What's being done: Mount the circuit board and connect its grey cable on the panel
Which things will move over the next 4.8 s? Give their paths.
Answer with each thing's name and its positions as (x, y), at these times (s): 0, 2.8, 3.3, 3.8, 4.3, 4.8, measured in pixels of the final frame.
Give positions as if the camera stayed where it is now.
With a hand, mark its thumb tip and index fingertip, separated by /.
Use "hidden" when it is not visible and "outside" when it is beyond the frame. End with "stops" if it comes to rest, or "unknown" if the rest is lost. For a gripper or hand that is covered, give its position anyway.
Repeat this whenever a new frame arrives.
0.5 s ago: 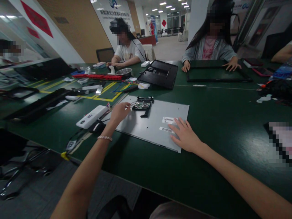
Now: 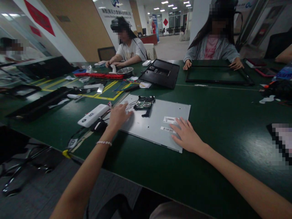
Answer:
grey metal display panel: (152, 122) (152, 122) (152, 122) (158, 127) (165, 130) (177, 132)
black and tan pouch: (99, 126) hidden (83, 115) stops
right hand: (172, 136)/(170, 125) (172, 135)/(171, 124) (173, 137)/(171, 125) (184, 145)/(180, 131) (198, 148)/(191, 135) (196, 145)/(190, 134)

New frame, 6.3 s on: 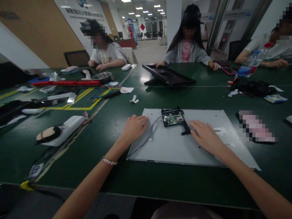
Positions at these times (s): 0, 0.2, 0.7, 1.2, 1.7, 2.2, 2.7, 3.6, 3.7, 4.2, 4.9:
green circuit board in black bracket: (173, 119) (173, 119) (176, 120) (186, 131) (186, 131) (182, 130) (181, 130) (183, 130) stops
left hand: (147, 124)/(149, 119) (160, 122)/(160, 110) (169, 129)/(171, 108) (174, 135)/(175, 111) (172, 135)/(174, 114) (169, 130)/(171, 112) (168, 133)/(171, 113) (172, 133)/(174, 114) (173, 133)/(174, 114) (176, 137)/(178, 117) (176, 137)/(178, 122)
right hand: (193, 131)/(189, 123) (193, 132)/(188, 125) (193, 129)/(189, 121) (196, 122)/(194, 113) (199, 123)/(197, 115) (191, 133)/(189, 115) (188, 140)/(186, 120) (207, 119)/(202, 114) (200, 120)/(196, 111) (190, 125)/(186, 114) (191, 124)/(186, 115)

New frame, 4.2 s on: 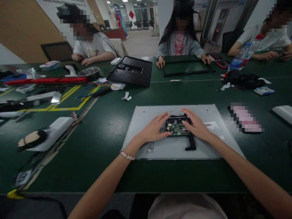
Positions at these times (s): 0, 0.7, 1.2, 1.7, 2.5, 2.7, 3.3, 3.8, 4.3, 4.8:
long white tape strip: (127, 95) (127, 95) (127, 95) (127, 95) (127, 95) (127, 95) (126, 94) (152, 102) (175, 121) (168, 112)
short white tape strip: (129, 99) (129, 99) (129, 99) (129, 99) (129, 99) (129, 99) (129, 98) (147, 108) (178, 123) (187, 115)
left hand: (170, 134)/(172, 114) (170, 134)/(172, 119) (170, 134)/(171, 116) (170, 134)/(172, 117) (170, 135)/(170, 115) (161, 121)/(161, 106) (127, 100)/(128, 100) (150, 106)/(153, 106) (171, 125)/(176, 123) (166, 122)/(168, 118)
right hand: (184, 122)/(180, 110) (185, 120)/(180, 111) (187, 116)/(183, 109) (188, 116)/(184, 109) (188, 117)/(185, 109) (187, 119)/(184, 110) (186, 119)/(183, 111) (187, 119)/(184, 109) (182, 128)/(177, 126) (190, 115)/(186, 114)

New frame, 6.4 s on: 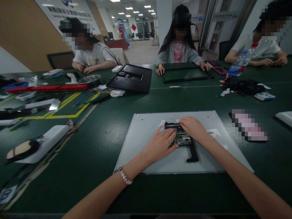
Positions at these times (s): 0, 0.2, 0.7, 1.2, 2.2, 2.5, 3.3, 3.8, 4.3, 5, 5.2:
long white tape strip: (162, 125) (162, 124) (161, 125) (160, 125) (159, 126) (159, 125) (160, 125) (159, 127) (160, 135) (157, 139) (157, 142)
left hand: (178, 145)/(177, 134) (177, 145)/(177, 134) (177, 146)/(177, 134) (177, 146)/(177, 135) (177, 146)/(177, 134) (176, 146)/(177, 135) (160, 129)/(162, 118) (157, 124)/(161, 124) (158, 125)/(158, 127) (154, 135)/(157, 135) (155, 137)/(157, 138)
right hand: (182, 123)/(178, 125) (181, 123)/(177, 124) (181, 124)/(176, 125) (181, 124)/(177, 125) (181, 124)/(176, 125) (181, 124)/(176, 124) (184, 121)/(179, 118) (185, 121)/(180, 118) (185, 127)/(177, 122) (168, 149)/(158, 146) (165, 149)/(161, 149)

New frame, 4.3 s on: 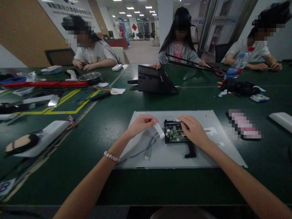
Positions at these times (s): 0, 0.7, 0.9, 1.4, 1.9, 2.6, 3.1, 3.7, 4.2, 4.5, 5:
long white tape strip: (159, 130) (157, 133) (157, 136) (156, 137) (156, 138) (156, 137) (156, 136) (156, 137) (157, 140) stops
left hand: (157, 122)/(158, 124) (154, 131)/(156, 132) (155, 133)/(157, 134) (153, 134)/(156, 135) (154, 137)/(156, 136) (155, 137)/(156, 134) (155, 136)/(159, 130) (152, 134)/(154, 138) (156, 139)/(155, 138) stops
right hand: (183, 124)/(176, 120) (167, 145)/(157, 141) (164, 145)/(160, 145) (163, 145)/(159, 145) (162, 146)/(158, 146) (163, 147)/(158, 146) (162, 148)/(158, 146) (162, 148)/(158, 147) (163, 149)/(158, 147) (164, 150)/(160, 149) (164, 151)/(160, 149)

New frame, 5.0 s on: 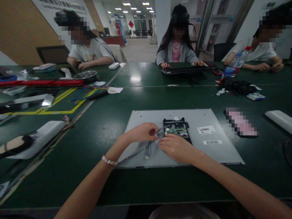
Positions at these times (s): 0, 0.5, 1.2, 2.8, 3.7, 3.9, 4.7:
grey metal display panel: (175, 137) (175, 137) (175, 137) (176, 137) (170, 135) stops
left hand: (157, 138)/(154, 137) (157, 139)/(153, 140) (157, 138)/(156, 139) (143, 119)/(141, 113) (143, 118)/(140, 113) (142, 117)/(140, 113) (156, 120)/(158, 115)
right hand: (163, 150)/(159, 149) (164, 150)/(158, 148) (166, 146)/(160, 143) (203, 123)/(203, 116) (198, 123)/(198, 117) stops

